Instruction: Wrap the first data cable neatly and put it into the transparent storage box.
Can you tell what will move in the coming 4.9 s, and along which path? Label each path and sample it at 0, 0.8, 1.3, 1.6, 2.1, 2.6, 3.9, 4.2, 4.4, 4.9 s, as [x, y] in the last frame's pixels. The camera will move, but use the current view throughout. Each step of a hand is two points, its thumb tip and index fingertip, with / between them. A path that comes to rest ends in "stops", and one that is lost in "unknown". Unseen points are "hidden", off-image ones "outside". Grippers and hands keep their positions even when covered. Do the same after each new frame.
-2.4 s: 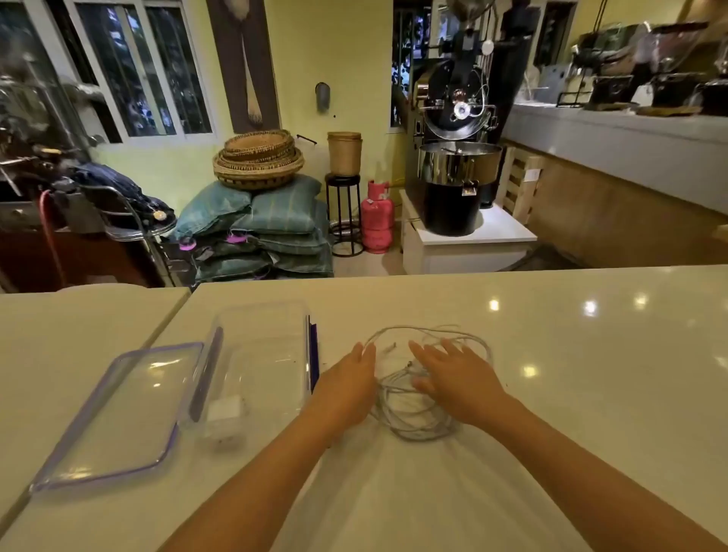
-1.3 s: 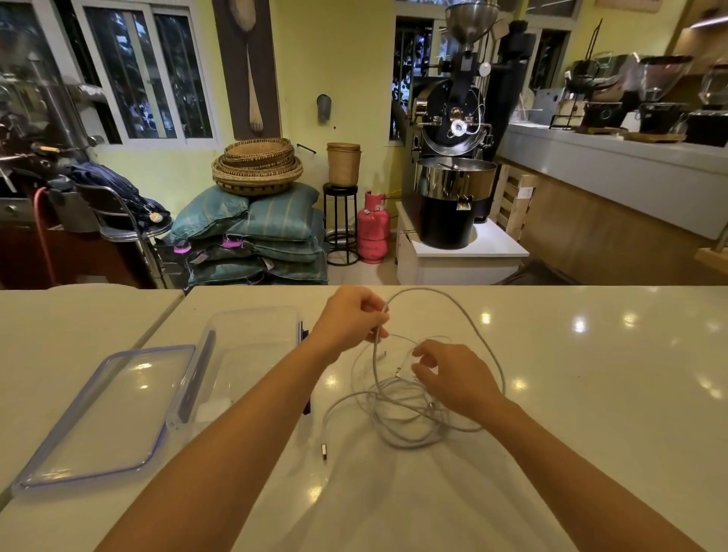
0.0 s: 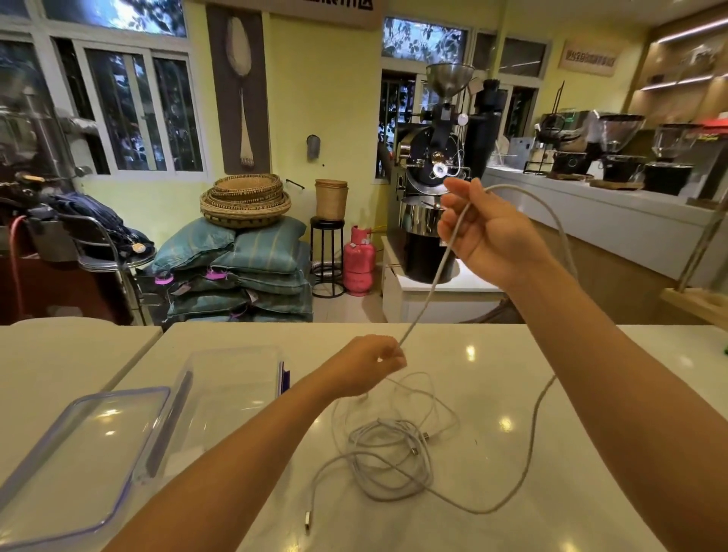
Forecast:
grey data cable: [518, 330] [395, 378] [359, 351] [355, 347] [392, 302] [394, 245] [393, 285] [414, 267] [388, 271] [346, 259]
left hand: [406, 357]/[407, 357] [389, 244]/[420, 239] [382, 211]/[404, 215] [351, 221]/[364, 229] [373, 240]/[365, 260] [393, 261]/[388, 280] [379, 288]/[371, 316] [396, 277]/[382, 292] [404, 235]/[388, 256] [369, 183]/[370, 210]
right hand: [465, 180]/[439, 183] [391, 280]/[388, 249] [355, 309]/[331, 333] [340, 332]/[338, 331] [376, 258]/[400, 258] [398, 213]/[405, 210] [397, 256]/[406, 254] [401, 240]/[401, 242] [394, 226]/[383, 232] [338, 276]/[322, 289]

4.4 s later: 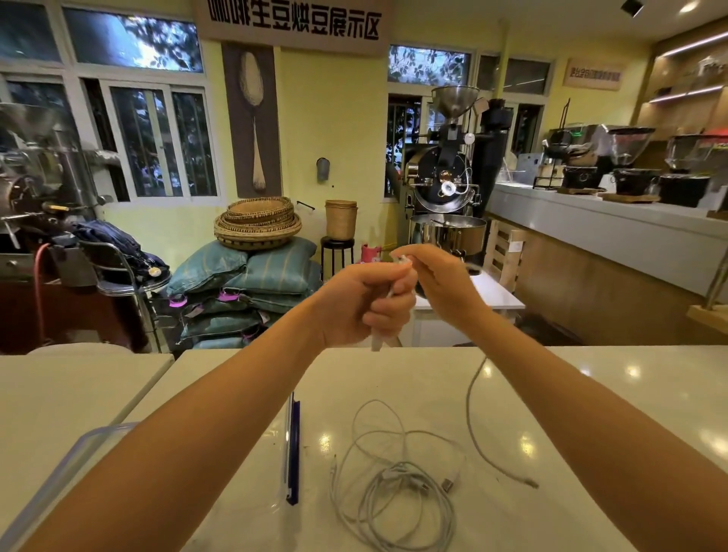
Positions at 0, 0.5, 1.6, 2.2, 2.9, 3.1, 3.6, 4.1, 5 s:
grey data cable: [398, 302] [355, 290] [387, 290] [372, 283] [333, 272] [356, 301] [369, 309] [373, 311] [382, 308]
left hand: [414, 266]/[397, 290] [377, 213]/[379, 241] [396, 296]/[373, 308] [400, 213]/[390, 243] [374, 275]/[359, 311] [377, 287]/[365, 313] [389, 281]/[393, 304] [377, 271]/[380, 296] [380, 265]/[383, 292]
right hand: [403, 254]/[392, 260] [347, 306]/[331, 320] [394, 264]/[396, 256] [350, 276]/[357, 297] [361, 294]/[367, 300] [372, 286]/[380, 281] [377, 272]/[387, 282] [395, 282]/[397, 288] [393, 267]/[386, 270]

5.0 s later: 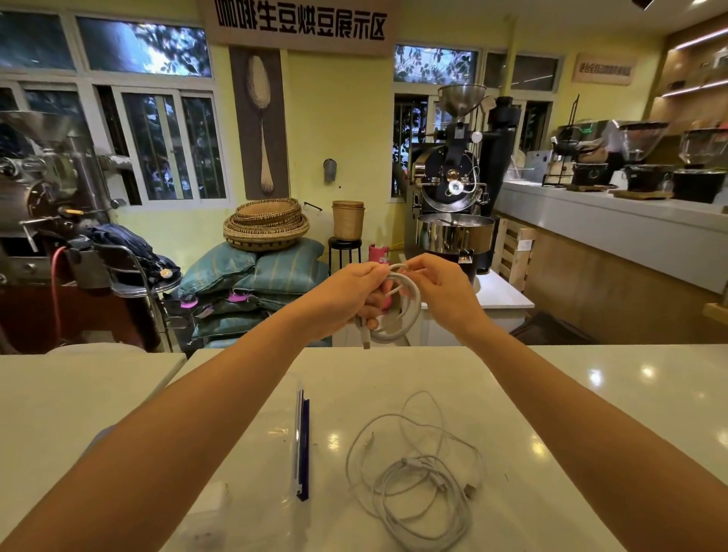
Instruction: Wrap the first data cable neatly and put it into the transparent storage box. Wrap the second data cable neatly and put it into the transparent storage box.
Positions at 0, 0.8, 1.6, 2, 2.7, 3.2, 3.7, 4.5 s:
grey data cable: [390, 306] [389, 302] [367, 301] [345, 310] [270, 352] [240, 421] [238, 432] hidden
left hand: [387, 264]/[391, 291] [384, 259]/[388, 285] [356, 258]/[364, 283] [339, 275]/[350, 282] [269, 324]/[266, 340] [231, 401]/[232, 396] [236, 413]/[238, 407] [311, 361]/[310, 367]
right hand: [401, 266]/[394, 269] [388, 283]/[373, 288] [370, 311]/[366, 298] [354, 310]/[352, 300] [291, 337]/[302, 331] [259, 408]/[272, 393] [254, 413]/[263, 409] [319, 360]/[321, 347]

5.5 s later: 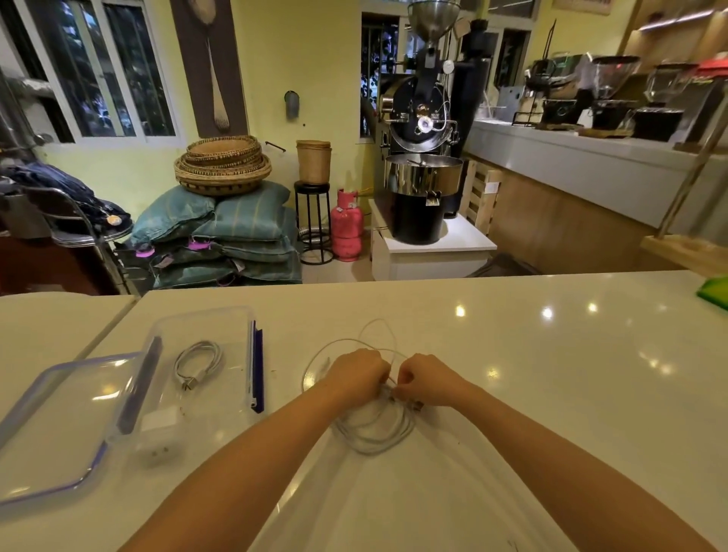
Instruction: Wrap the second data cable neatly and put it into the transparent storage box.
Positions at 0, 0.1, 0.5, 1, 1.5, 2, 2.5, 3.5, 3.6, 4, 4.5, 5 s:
thick white data cable: [374, 417] [374, 417] [376, 371] [358, 302] [303, 264] [281, 294] [375, 275] [314, 263] [312, 279] [282, 256] [313, 200] [336, 174]
left hand: [379, 377]/[380, 372] [377, 377]/[378, 373] [381, 313]/[379, 325] [368, 212]/[380, 212] [361, 176]/[363, 158] [317, 179]/[313, 176] [314, 244]/[314, 243] [343, 180]/[351, 198] [346, 172]/[358, 187] [348, 155]/[355, 168] [333, 204]/[321, 220] [361, 201]/[359, 228]
right hand: [392, 390]/[403, 391] [392, 389]/[403, 393] [388, 315]/[389, 317] [371, 208]/[363, 209] [313, 243]/[310, 240] [315, 257]/[301, 252] [369, 246]/[350, 246] [327, 203]/[334, 193] [329, 199]/[328, 200] [313, 246]/[298, 238] [363, 173]/[373, 168] [374, 159]/[374, 155]

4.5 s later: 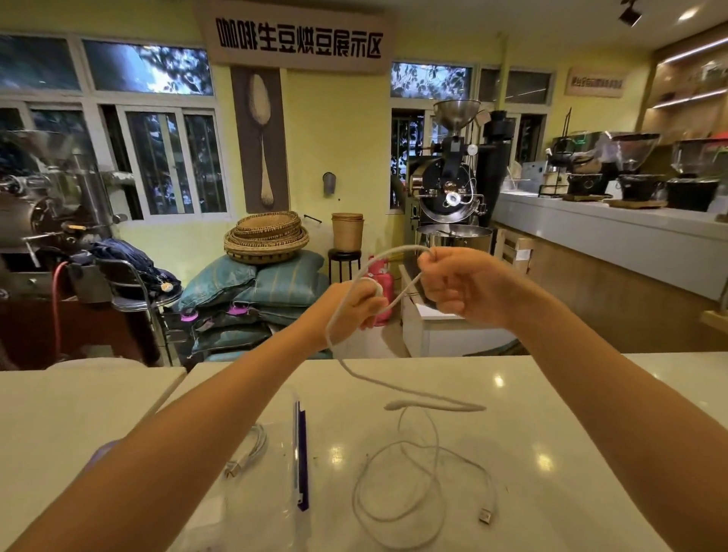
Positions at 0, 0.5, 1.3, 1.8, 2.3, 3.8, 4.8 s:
thick white data cable: [381, 313] [404, 289] [375, 348] [421, 283] [403, 313] [369, 278] [381, 313]
left hand: [384, 296]/[375, 314] [416, 300]/[415, 328] [385, 218]/[394, 228] [375, 283]/[368, 301] [402, 279]/[402, 303] [357, 264]/[363, 275] [405, 265]/[411, 295]
right hand: [418, 276]/[427, 272] [423, 255]/[423, 253] [367, 323]/[354, 326] [416, 287]/[413, 291] [432, 267]/[410, 251] [390, 315]/[375, 323] [389, 294]/[389, 297]

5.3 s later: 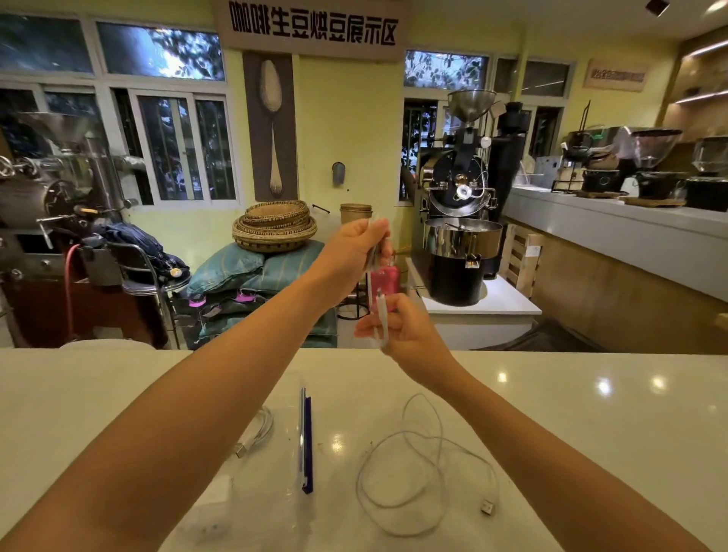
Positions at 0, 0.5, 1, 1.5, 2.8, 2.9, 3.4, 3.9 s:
thick white data cable: [377, 279] [394, 287] [401, 314] [390, 317] [386, 302] stops
left hand: [384, 221]/[391, 239] [400, 276]/[406, 299] [413, 285]/[424, 311] [393, 287]/[401, 309] [383, 273]/[393, 292] [380, 270]/[387, 292] [376, 275]/[385, 298] [382, 276]/[391, 299]
right hand: [370, 332]/[363, 314] [397, 250]/[385, 255] [418, 253]/[408, 268] [402, 278]/[400, 288] [397, 290]/[387, 298] [402, 290]/[387, 297] [378, 298]/[381, 304] [380, 300]/[378, 305]

